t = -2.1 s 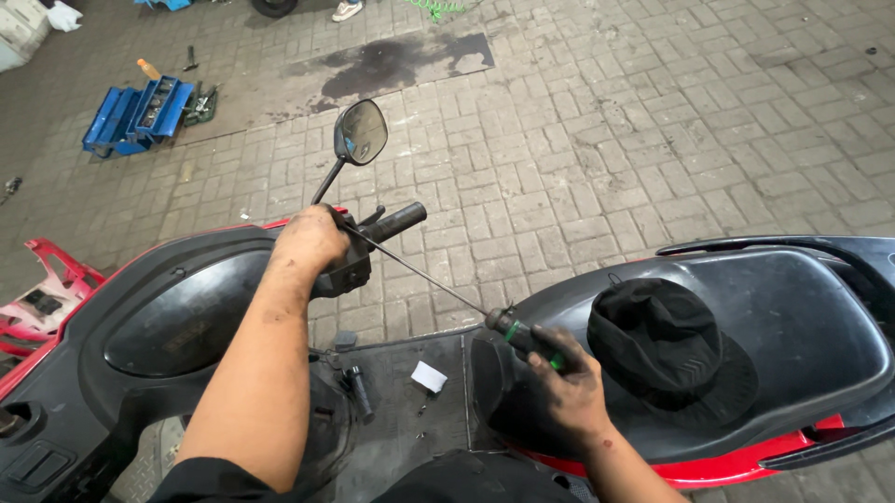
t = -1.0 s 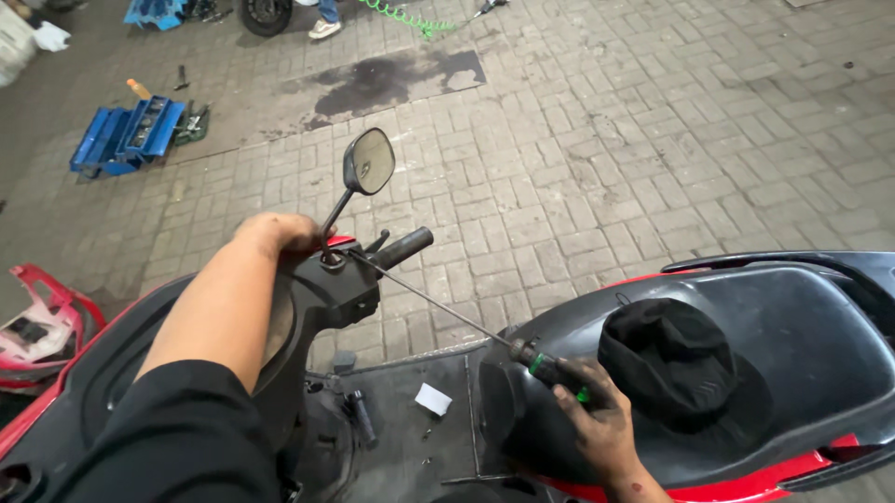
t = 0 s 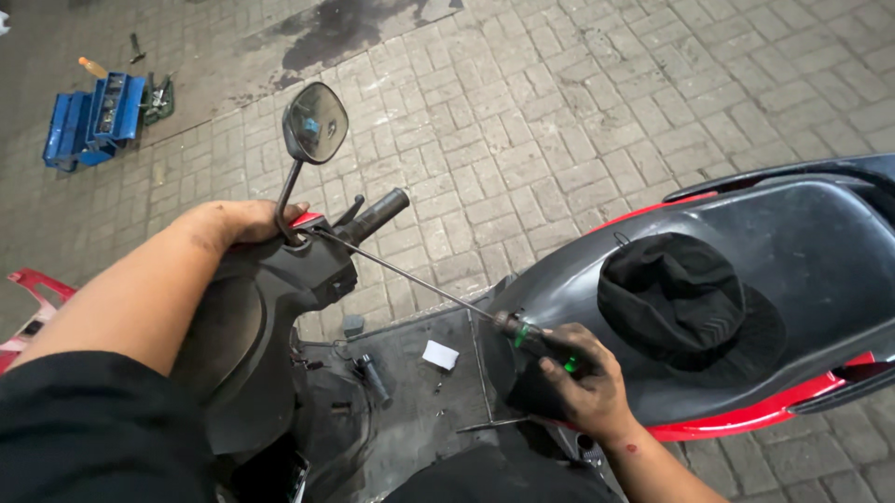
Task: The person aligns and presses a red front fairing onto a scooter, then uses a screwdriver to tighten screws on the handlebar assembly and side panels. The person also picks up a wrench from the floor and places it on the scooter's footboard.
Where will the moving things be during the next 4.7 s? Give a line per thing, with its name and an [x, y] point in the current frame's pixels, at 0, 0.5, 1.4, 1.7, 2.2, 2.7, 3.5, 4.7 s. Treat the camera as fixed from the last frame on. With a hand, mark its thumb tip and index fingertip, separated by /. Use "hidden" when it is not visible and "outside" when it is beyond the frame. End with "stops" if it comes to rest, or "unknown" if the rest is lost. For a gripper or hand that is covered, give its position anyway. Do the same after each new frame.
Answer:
black scooter handlebar assembly with mirrors: [217, 333] [205, 338] [189, 344] [182, 354] [179, 353] [192, 361] [199, 370] [191, 364]
red handlebar front fairing: [305, 219] [301, 221] [273, 224] [265, 231] [245, 241] [181, 275] [171, 277] [165, 274]
left hand: [309, 206]/[300, 247] [305, 205]/[306, 237] [268, 279]/[267, 220] [272, 279]/[268, 221] [228, 198]/[234, 228] [191, 251]/[213, 298] [204, 253]/[213, 297] [193, 261]/[200, 300]
right hand: [543, 361]/[548, 336] [548, 350]/[549, 321] [548, 340]/[548, 315] [549, 339]/[549, 313] [544, 350]/[544, 322] [557, 355]/[558, 324] [551, 375]/[555, 339] [556, 346]/[556, 315]

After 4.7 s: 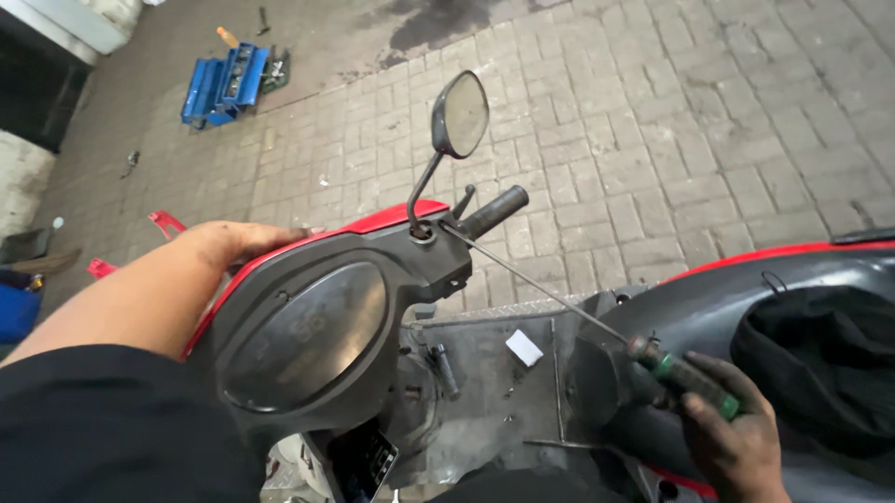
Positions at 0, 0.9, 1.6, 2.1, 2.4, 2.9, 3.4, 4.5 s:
long screwdriver with green and black handle: [615, 335] [664, 329] [507, 230] [510, 242] stops
red handlebar front fairing: [291, 246] [310, 242] [276, 258] stops
left hand: [317, 237]/[314, 273] [303, 225]/[284, 260] [253, 245]/[227, 280] [268, 240]/[246, 275] [262, 221]/[252, 269] [293, 229]/[260, 258] [288, 246]/[278, 293] [278, 244]/[280, 280]
right hand: [688, 396]/[687, 358] [671, 264]/[655, 245] [447, 241]/[426, 209] [462, 232]/[433, 202] [456, 238]/[426, 204] [465, 237]/[434, 205] [460, 238]/[432, 208] [452, 243]/[429, 205]

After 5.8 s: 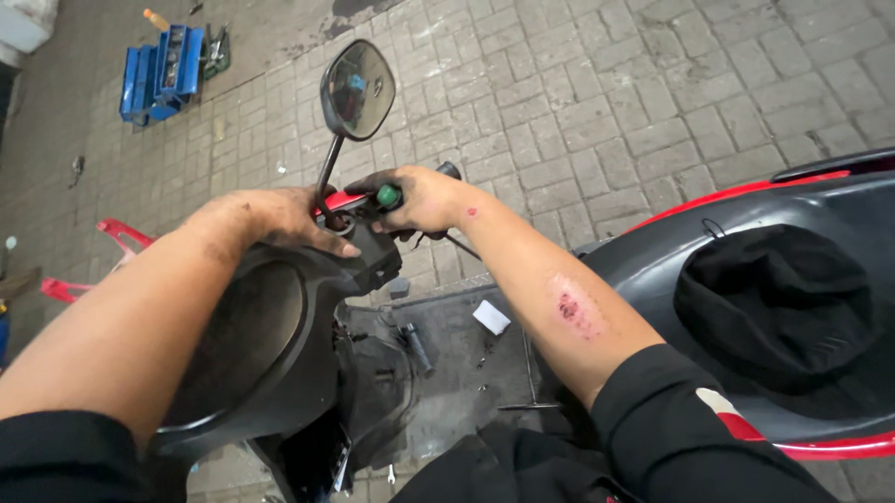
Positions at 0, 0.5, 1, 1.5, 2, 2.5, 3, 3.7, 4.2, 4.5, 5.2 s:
long screwdriver with green and black handle: [441, 235] [483, 258] [662, 293] [587, 291] [554, 292] [543, 308] [539, 294] [547, 295] [552, 292] stops
black scooter handlebar assembly with mirrors: [240, 338] [226, 344] [239, 343] [250, 346] [252, 340] [253, 336] stops
red handlebar front fairing: [340, 200] [346, 202] [343, 202] [334, 209] [335, 207] [336, 205] [338, 206] [335, 210] [330, 209] [326, 210] [320, 214]
right hand: [379, 233]/[353, 191] [424, 221]/[416, 189] [746, 260]/[727, 264] [694, 322]/[678, 299] [645, 324]/[636, 308] [618, 354]/[622, 324] [628, 348]/[655, 308] [629, 348]/[651, 315] [649, 330]/[653, 314] [652, 329]/[656, 321] [644, 334]/[651, 311]

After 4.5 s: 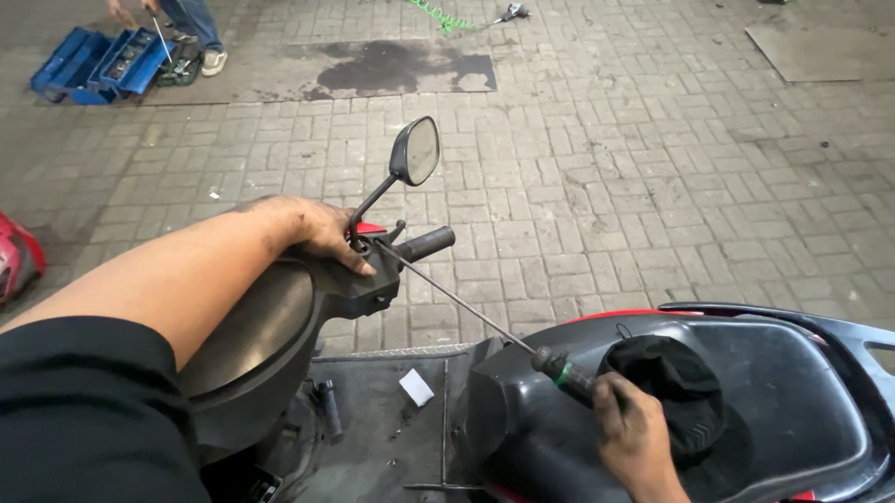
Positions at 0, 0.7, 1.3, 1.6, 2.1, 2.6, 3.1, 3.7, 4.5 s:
long screwdriver with green and black handle: [520, 344] [521, 345] [519, 339] [517, 349] [522, 337] [517, 343] [519, 343] [522, 337] [546, 454]
black scooter handlebar assembly with mirrors: [256, 328] [259, 327] [256, 329] [257, 330] [254, 326] [258, 328] [256, 328] [257, 329] [211, 334]
red handlebar front fairing: [369, 228] [367, 229] [365, 229] [366, 230] [364, 229] [364, 233] [363, 231] [365, 232] [182, 249]
left hand: [365, 279]/[357, 238] [366, 279]/[361, 240] [365, 279]/[358, 238] [365, 280]/[358, 239] [364, 279]/[355, 241] [364, 279]/[356, 244] [365, 280]/[356, 244] [368, 280]/[354, 260] [437, 413]/[398, 365]
right hand: [596, 387]/[596, 383] [586, 392]/[591, 375] [592, 380]/[593, 371] [573, 383]/[581, 364] [584, 379]/[591, 365] [570, 383]/[590, 357] [563, 395]/[592, 359] [565, 384]/[584, 356] outside/[572, 478]

